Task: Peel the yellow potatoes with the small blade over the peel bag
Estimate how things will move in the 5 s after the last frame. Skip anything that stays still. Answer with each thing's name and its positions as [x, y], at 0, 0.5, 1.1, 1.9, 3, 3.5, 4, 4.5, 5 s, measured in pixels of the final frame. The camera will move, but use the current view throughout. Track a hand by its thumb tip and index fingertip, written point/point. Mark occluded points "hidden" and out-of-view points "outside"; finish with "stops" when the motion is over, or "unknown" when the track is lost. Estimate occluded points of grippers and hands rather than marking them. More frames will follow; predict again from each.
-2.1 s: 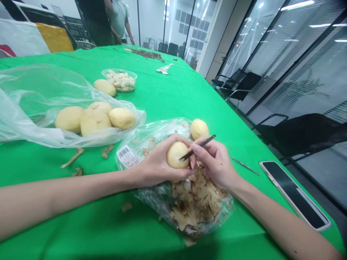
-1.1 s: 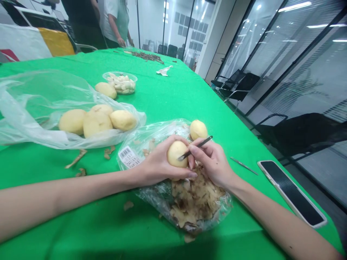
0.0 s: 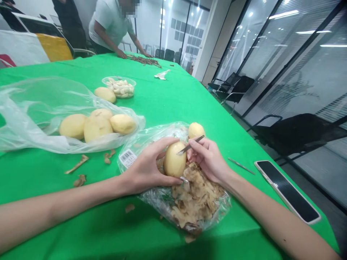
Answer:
small dark blade: [191, 144] [193, 144] [194, 144] [192, 145] [192, 146] [194, 145] [188, 153] [193, 147] [189, 153]
right hand: [187, 140]/[189, 149] [189, 139]/[190, 149] [190, 139]/[191, 149] [189, 141]/[191, 153] [189, 143]/[190, 151] [192, 140]/[192, 147] [186, 148]/[186, 156] [191, 143]/[191, 151] [186, 149]/[186, 155]

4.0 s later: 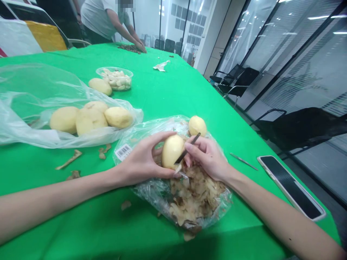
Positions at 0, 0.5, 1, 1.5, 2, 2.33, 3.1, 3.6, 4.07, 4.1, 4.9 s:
small dark blade: [188, 148] [192, 141] [188, 148] [188, 150] [190, 153] [191, 155] [197, 151] [206, 143] [203, 143] [203, 142] [200, 140]
right hand: [185, 143]/[185, 151] [191, 137]/[190, 146] [185, 144]/[185, 150] [185, 148]/[186, 154] [182, 154]/[182, 160] [185, 154]/[183, 160] [190, 151]/[186, 154] [197, 146]/[192, 148] [193, 145]/[189, 149] [194, 144]/[190, 148] [195, 136]/[193, 141]

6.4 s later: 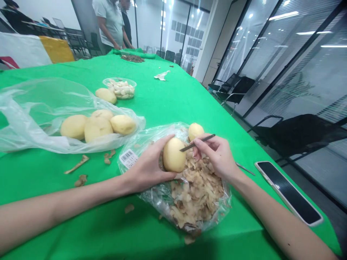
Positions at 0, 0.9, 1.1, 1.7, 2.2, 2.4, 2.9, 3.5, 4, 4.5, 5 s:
peeled yellow potato: [174, 155] [168, 146] [164, 127] [65, 101] [74, 96] [76, 99] [84, 113] stops
yellow potato with dark spots: [196, 133] [196, 133] [196, 133] [193, 133] [194, 132] [194, 132] [197, 130] [183, 140] [176, 143] [175, 156] [176, 171]
small dark blade: [197, 142] [201, 142] [194, 143] [202, 126] [201, 125] [200, 126] [206, 124] [198, 133] [193, 139] [191, 135] [204, 142]
left hand: [179, 175]/[176, 136] [182, 163]/[164, 127] [177, 143]/[158, 112] [89, 102]/[80, 110] [93, 105]/[87, 104] [94, 103]/[86, 99] [92, 97]/[85, 96] [187, 141]/[180, 128] [181, 137]/[177, 134] [187, 148]/[179, 140] [181, 153]/[186, 161]
right hand: [194, 140]/[193, 146] [189, 149]/[188, 148] [190, 149]/[183, 148] [193, 135]/[195, 122] [189, 139]/[194, 122] [189, 139]/[194, 121] [192, 137]/[198, 119] [183, 157]/[186, 127] [189, 145]/[184, 135] [178, 177]/[180, 129] [195, 139]/[193, 148]

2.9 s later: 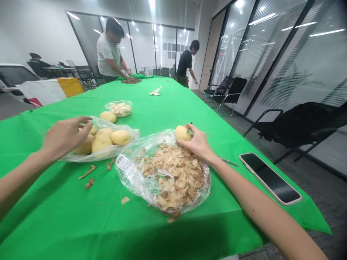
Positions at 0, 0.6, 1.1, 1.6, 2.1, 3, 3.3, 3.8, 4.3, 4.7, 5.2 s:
yellow potato with dark spots: [183, 134] [166, 144] [160, 147] [158, 157] [159, 169] [159, 167] [159, 168] [159, 168] [160, 170] [158, 171] [158, 172]
small dark blade: [190, 128] [177, 136] [175, 142] [169, 139] [183, 143] [182, 141] [185, 136] [178, 145] [174, 145] [171, 148] [169, 148]
left hand: [96, 122]/[91, 121] [168, 144]/[166, 135] [161, 141]/[163, 140] [166, 149]/[164, 144] [163, 154]/[168, 160] [159, 147]/[171, 157] [160, 147]/[171, 157] [159, 145]/[165, 156] [162, 147]/[168, 156] [163, 148]/[165, 159] [164, 150]/[165, 160]
right hand: [179, 141]/[184, 125] [168, 158]/[167, 133] [171, 148]/[168, 140] [162, 173]/[160, 136] [175, 141]/[176, 150] [178, 135]/[176, 144] [183, 132]/[180, 137] [175, 138]/[177, 148] [172, 141]/[172, 151] [169, 141]/[170, 150] [168, 140]/[169, 153]

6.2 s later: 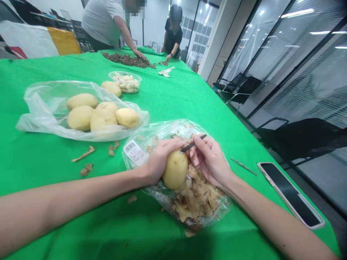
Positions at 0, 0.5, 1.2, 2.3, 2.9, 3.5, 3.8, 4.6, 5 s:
left hand: [186, 143]/[187, 156] [187, 143]/[189, 159] stops

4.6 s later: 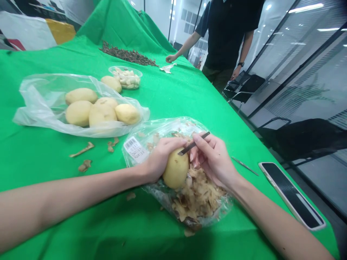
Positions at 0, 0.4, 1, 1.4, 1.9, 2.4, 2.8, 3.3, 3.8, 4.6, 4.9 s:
right hand: [192, 134]/[192, 152] [194, 133]/[194, 153] [195, 137]/[193, 148] [194, 137]/[191, 148] [195, 137]/[192, 148] [194, 138]/[192, 150] [193, 140]/[191, 151] [197, 135]/[196, 149] [194, 139]/[192, 150] [195, 140]/[192, 151] [193, 143]/[192, 154]

